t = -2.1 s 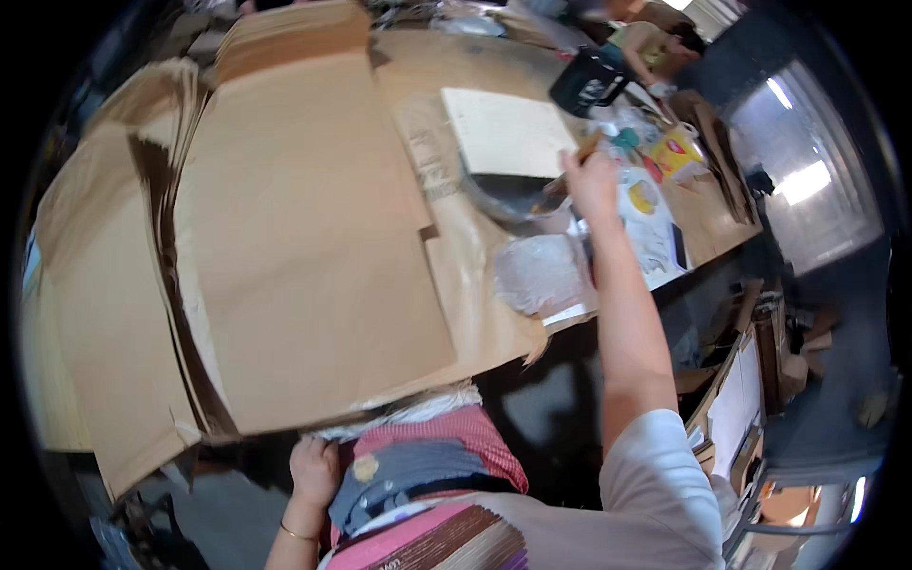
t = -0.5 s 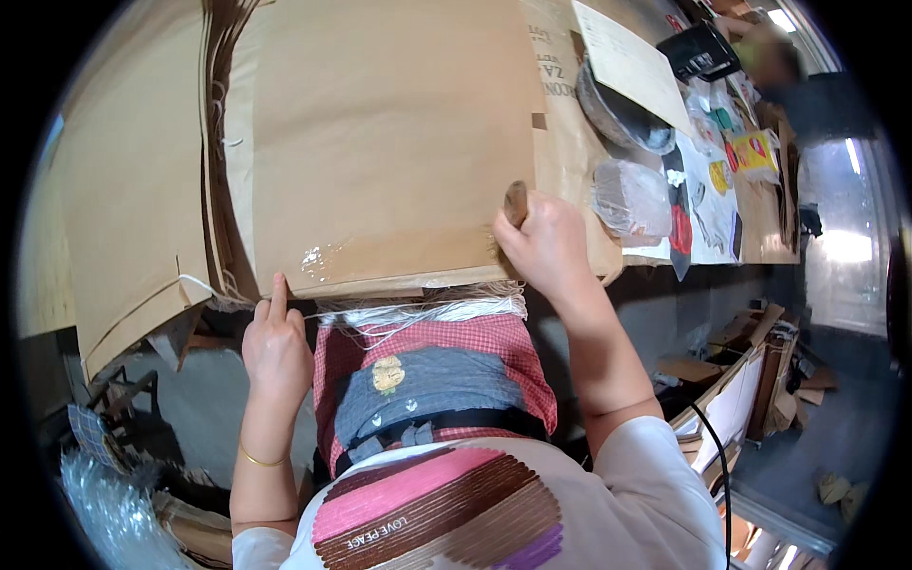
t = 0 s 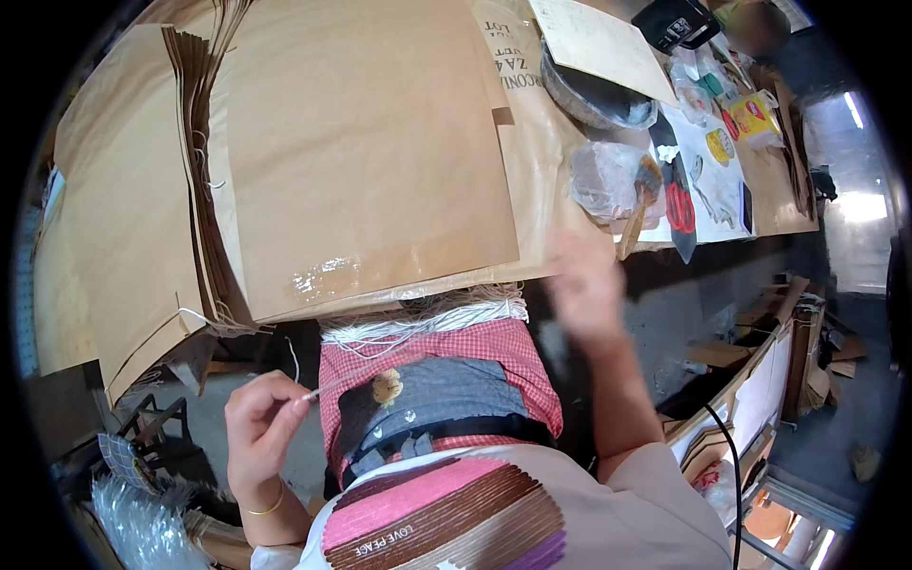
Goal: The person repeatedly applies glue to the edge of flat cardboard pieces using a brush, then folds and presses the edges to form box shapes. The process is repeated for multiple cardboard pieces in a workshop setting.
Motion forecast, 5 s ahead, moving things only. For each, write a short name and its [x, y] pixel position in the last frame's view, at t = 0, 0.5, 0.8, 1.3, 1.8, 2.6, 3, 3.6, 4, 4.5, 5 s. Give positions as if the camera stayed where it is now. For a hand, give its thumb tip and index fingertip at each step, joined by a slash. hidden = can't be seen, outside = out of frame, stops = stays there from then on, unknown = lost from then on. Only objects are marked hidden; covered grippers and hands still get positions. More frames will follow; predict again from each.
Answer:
flat brown paper bag: [370, 150] [370, 150] [370, 150] [364, 139] [361, 139] [357, 107] [377, 115] [134, 205] [144, 196] [147, 214] [148, 220]
white string: [335, 382] [381, 263] [384, 259] [396, 259] hidden hidden hidden hidden hidden hidden hidden
left hand: [305, 401]/[304, 403] [255, 298]/[254, 297] [277, 294]/[271, 292] [284, 304]/[290, 278] [285, 273]/[276, 275] [302, 296]/[253, 262] [312, 326]/[309, 320] [106, 369]/[110, 370] [114, 343]/[105, 346] [94, 262]/[110, 274] [91, 279]/[91, 291]
right hand: [553, 270]/[544, 243] [512, 247]/[507, 243] [499, 236]/[502, 228] [494, 245]/[506, 226] [475, 226]/[477, 217] [496, 220]/[511, 197] [546, 252]/[539, 243] [221, 253]/[214, 236] [223, 246]/[231, 210] [179, 225]/[205, 213] [165, 119]/[186, 104]

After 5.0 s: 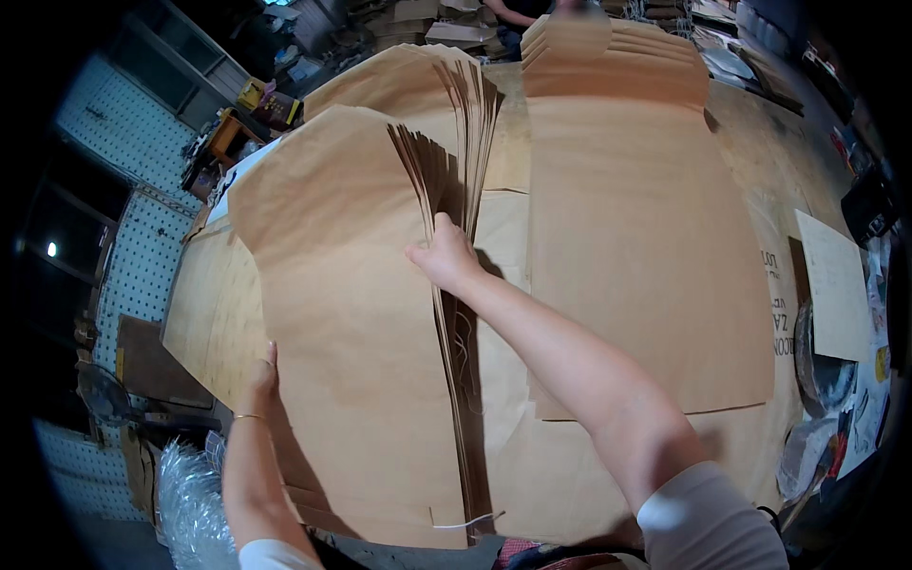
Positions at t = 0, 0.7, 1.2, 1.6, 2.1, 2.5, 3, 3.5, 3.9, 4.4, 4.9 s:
flat brown paper bag: [356, 321] [381, 269] [382, 301] [313, 347] [235, 343] [231, 332] [222, 330] [222, 330] [222, 330] [222, 330] hidden
stack of hemmed paper bags: [363, 321] [382, 271] [369, 303] [300, 350] [236, 343] [232, 335] [227, 341] stops
stack of hemmed paper bags: [428, 97] [428, 97] [420, 82] [315, 167] [264, 209] [262, 189] stops
stack of unhemmed paper bags: [641, 235] [641, 235] [641, 235] [641, 235] [641, 235] [641, 235] [640, 236] [640, 247] [646, 364] [649, 381] [660, 376]
flat brown paper bag: [641, 235] [641, 235] [641, 235] [641, 235] [641, 235] [641, 235] [640, 236] [639, 246] [645, 362] [650, 370] [661, 365]
left hand: [268, 344]/[264, 346] [287, 261]/[297, 273] [285, 300]/[298, 304] [236, 362]/[235, 376] [280, 391]/[255, 356] [278, 381]/[256, 351] [547, 333]/[523, 306] [526, 324]/[518, 343] [511, 466]/[503, 477] [559, 525]/[566, 462] [597, 513]/[604, 473]
right hand: [407, 249]/[434, 235] [441, 243]/[469, 250] [436, 283]/[465, 268] [334, 327]/[359, 305] [271, 330]/[285, 310] [447, 401]/[445, 399] [738, 332]/[761, 314] [748, 329]/[739, 339] [725, 474]/[727, 478] [686, 514]/[719, 463] [845, 453]/[845, 447]

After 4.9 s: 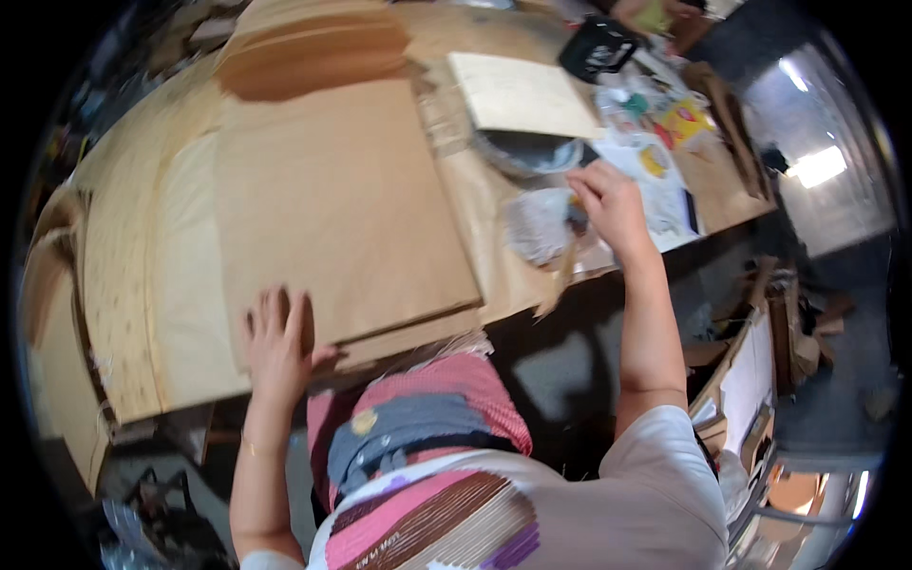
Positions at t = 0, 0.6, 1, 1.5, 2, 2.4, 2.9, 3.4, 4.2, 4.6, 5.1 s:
wooden-handled glue brush: [569, 249] [586, 151] [576, 137] [545, 155] [284, 328] [321, 311] [461, 268] [566, 239] stops
flat brown paper bag: [339, 207] [335, 220] stops
white string: hidden hidden hidden hidden hidden hidden hidden [338, 444] [356, 360] [353, 310] [361, 315]
left hand: [327, 345]/[296, 291] [343, 382]/[343, 369] [342, 415]/[341, 413] [314, 420]/[313, 413] [281, 404]/[275, 398] [284, 401]/[277, 396] [272, 391]/[270, 398] [319, 455]/[316, 454] [219, 404]/[218, 404] [241, 345]/[240, 346] [259, 366]/[265, 341]
right hand: [576, 184]/[572, 179] [571, 149]/[575, 158] [565, 130]/[570, 142] [553, 145]/[548, 145] [289, 339]/[284, 327] [314, 318]/[317, 313] [456, 257]/[460, 261] [411, 398]/[397, 342] [498, 320]/[485, 308] [465, 280]/[467, 277] [457, 284]/[474, 270]

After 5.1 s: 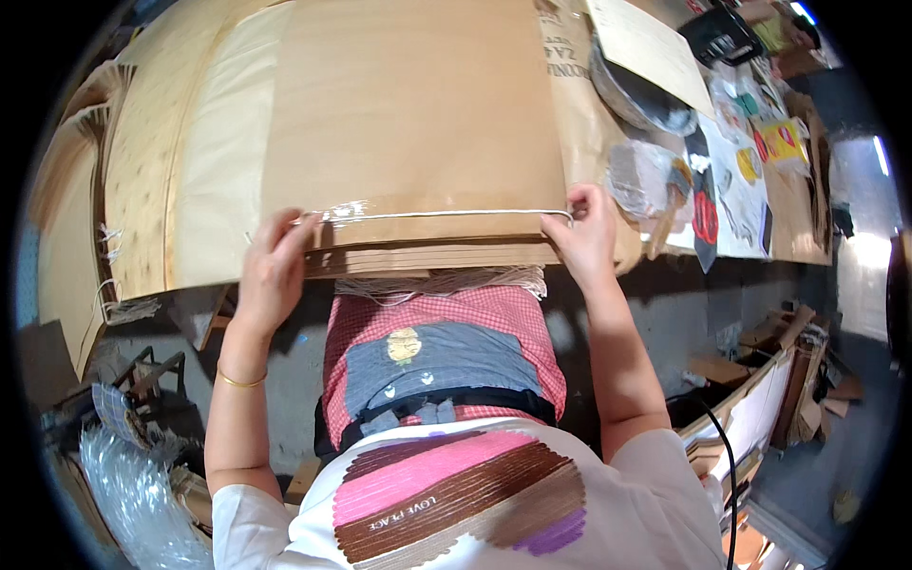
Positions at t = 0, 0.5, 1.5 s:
flat brown paper bag: [416, 111] [412, 98] [409, 79]
left hand: [294, 248]/[311, 220] [311, 232]/[303, 213] [290, 228]/[262, 200]
right hand: [548, 212]/[571, 204] [527, 197]/[530, 200] [552, 212]/[560, 183]

